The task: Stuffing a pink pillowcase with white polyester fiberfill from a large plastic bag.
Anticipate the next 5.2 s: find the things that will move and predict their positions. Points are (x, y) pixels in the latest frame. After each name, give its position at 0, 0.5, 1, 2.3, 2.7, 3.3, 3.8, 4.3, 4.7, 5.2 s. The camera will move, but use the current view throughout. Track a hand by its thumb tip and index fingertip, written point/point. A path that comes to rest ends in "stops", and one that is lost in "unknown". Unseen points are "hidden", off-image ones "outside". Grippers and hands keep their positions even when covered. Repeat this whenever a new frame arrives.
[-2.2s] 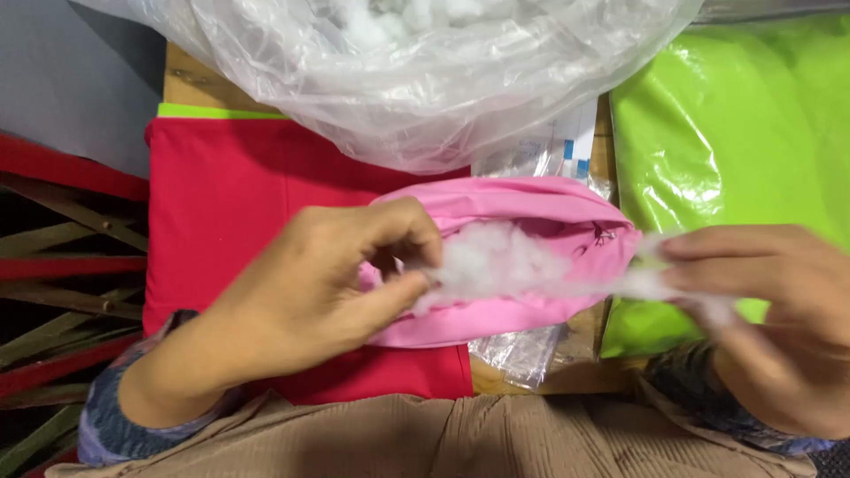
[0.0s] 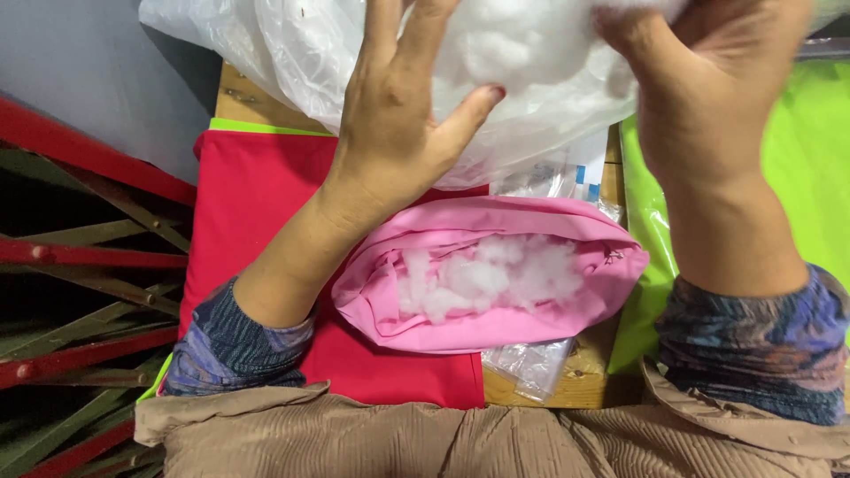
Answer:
handful of white fiberfill: (525, 33) (501, 66) (705, 171) (507, 242) (494, 221) (477, 222) (526, 246) (534, 261) (526, 256) (486, 237)
left hand: (498, 88)/outside (461, 112)/(473, 82) (422, 64)/(422, 34) (531, 247)/(518, 216) (509, 247)/(501, 212) (497, 256)/(492, 218) (521, 273)/(531, 226) (546, 334)/(561, 220) (536, 307)/(547, 222) (514, 260)/(511, 247)

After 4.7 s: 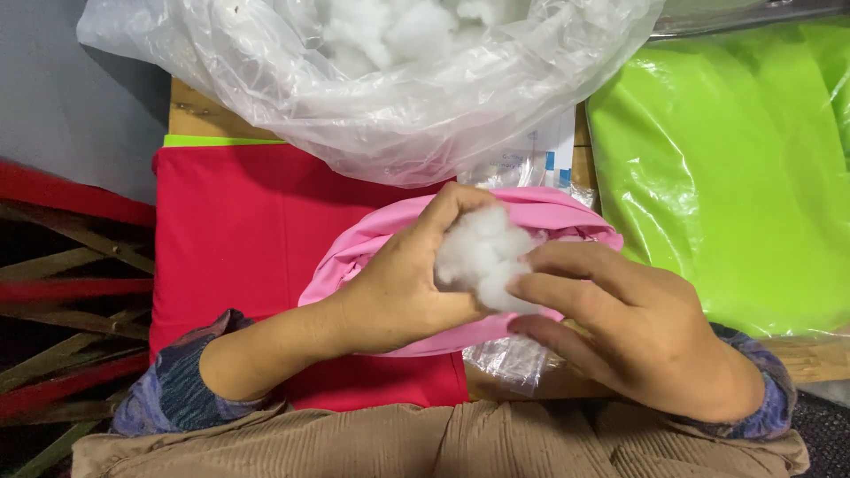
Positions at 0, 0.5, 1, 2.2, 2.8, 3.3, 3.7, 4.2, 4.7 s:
handful of white fiberfill: (483, 255) (440, 238) (428, 235) (475, 253) (453, 236) (489, 278) (490, 261) (455, 240) (467, 269)
left hand: (497, 306)/(501, 218) (472, 260)/(467, 247) (433, 269)/(468, 238) (455, 298)/(481, 234) (442, 260)/(443, 236) (479, 305)/(469, 262) (442, 262)/(465, 257) (444, 265)/(465, 249) (466, 286)/(477, 268)
right hand: (521, 329)/(528, 282) (646, 292)/(635, 270) (566, 308)/(554, 273) (493, 321)/(513, 284) (653, 309)/(671, 294) (564, 276)/(548, 256) (586, 316)/(588, 293) (733, 385)/(740, 370) (539, 297)/(531, 243)

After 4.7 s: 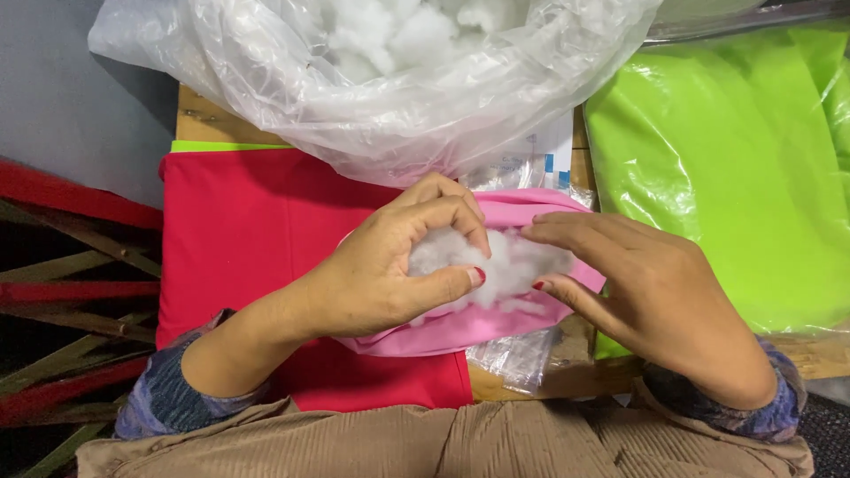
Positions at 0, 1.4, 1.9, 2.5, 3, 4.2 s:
handful of white fiberfill: (471, 263) (458, 242) (491, 277) (597, 322) (580, 341) hidden
left hand: (470, 278)/(481, 261) (461, 247)/(456, 235) (461, 273)/(500, 213) (463, 276)/(457, 273) (375, 284)/(360, 280) (482, 294)/(474, 275)
right hand: (541, 289)/(533, 238) (633, 280)/(626, 278) (534, 329)/(526, 307) (634, 329)/(631, 306) (607, 345)/(598, 313) (602, 296)/(575, 269)

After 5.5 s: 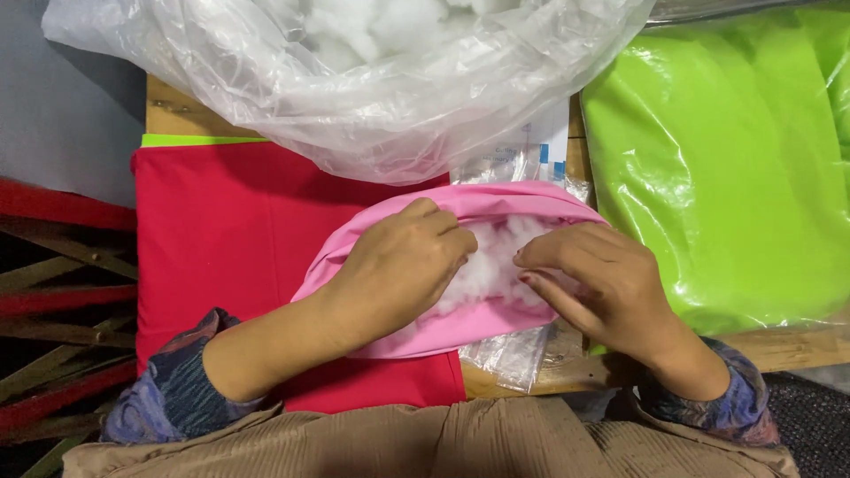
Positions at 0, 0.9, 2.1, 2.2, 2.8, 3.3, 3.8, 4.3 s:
handful of white fiberfill: hidden hidden hidden hidden (352, 2) (496, 117) (428, 193) (491, 266)
left hand: (459, 257)/(461, 253) (465, 283)/(469, 269) (448, 270)/(446, 184) (403, 166)/(376, 73) (357, 101)/(338, 53) (393, 188)/(409, 70) (466, 223)/(477, 159) (448, 275)/(498, 207)
right hand: (519, 278)/(515, 268) (541, 280)/(516, 272) (517, 282)/(498, 207) (494, 213)/(471, 136) outside (540, 120)/(561, 101) (503, 244)/(483, 204) (510, 272)/(503, 261)

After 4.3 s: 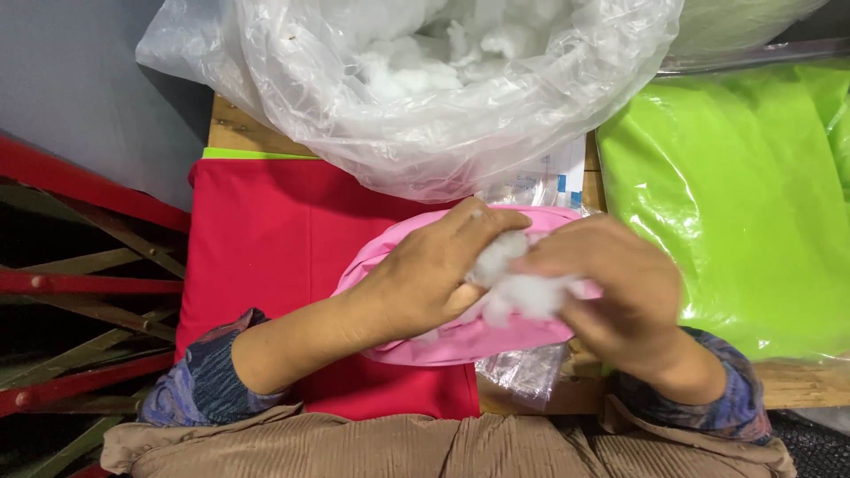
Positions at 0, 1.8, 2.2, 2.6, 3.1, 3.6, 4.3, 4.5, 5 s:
handful of white fiberfill: (515, 276) (546, 250) (479, 214) (502, 247) (534, 249) (412, 174) (499, 275) (490, 291) (462, 251)
left hand: (473, 287)/(523, 225) (507, 256)/(532, 272) (485, 224)/(503, 228) (474, 250)/(494, 189) (470, 263)/(502, 241) (421, 188)/(423, 130) (486, 305)/(491, 247) (495, 331)/(517, 255) (484, 240)/(486, 233)
right hand: (533, 280)/(528, 269) (619, 267)/(620, 249) (756, 217)/(753, 198) (594, 334)/(597, 294) (607, 290)/(620, 259) (797, 421)/(796, 384) (555, 328)/(569, 258) (524, 293)/(519, 283) (774, 271)/(772, 255)

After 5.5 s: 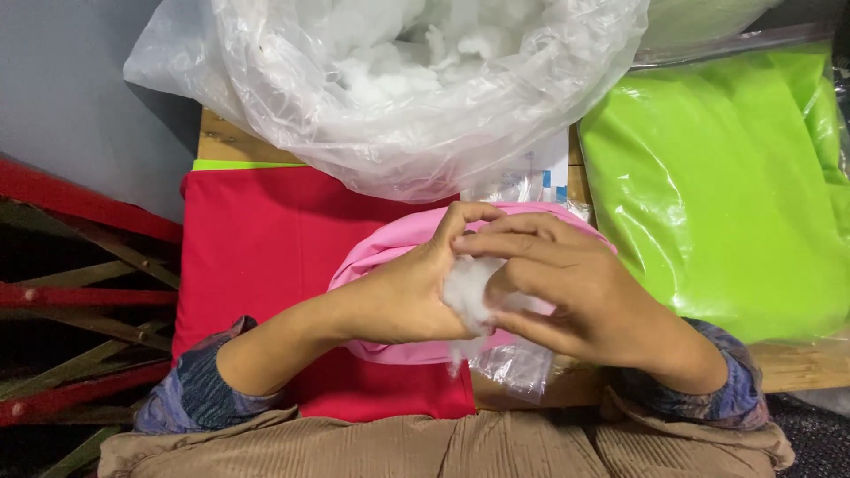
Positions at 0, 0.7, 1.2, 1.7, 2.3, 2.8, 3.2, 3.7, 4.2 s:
handful of white fiberfill: (471, 292) (488, 242) (485, 252) (446, 234) (478, 253) (465, 238) (493, 262) (707, 312) (689, 413)
left hand: (495, 329)/(507, 224) (482, 263)/(476, 239) (500, 285)/(497, 212) (450, 197)/(457, 210) (500, 282)/(488, 257) (459, 208)/(447, 239) (477, 235)/(505, 201) (447, 212)/(442, 223) (450, 273)/(456, 247)
right hand: (483, 318)/(496, 303) (646, 232)/(685, 188) (521, 282)/(519, 271) (734, 263)/(721, 231) (513, 269)/(493, 231) (686, 275)/(648, 255) (506, 283)/(501, 279) (704, 371)/(694, 296) (725, 429)/(672, 413)

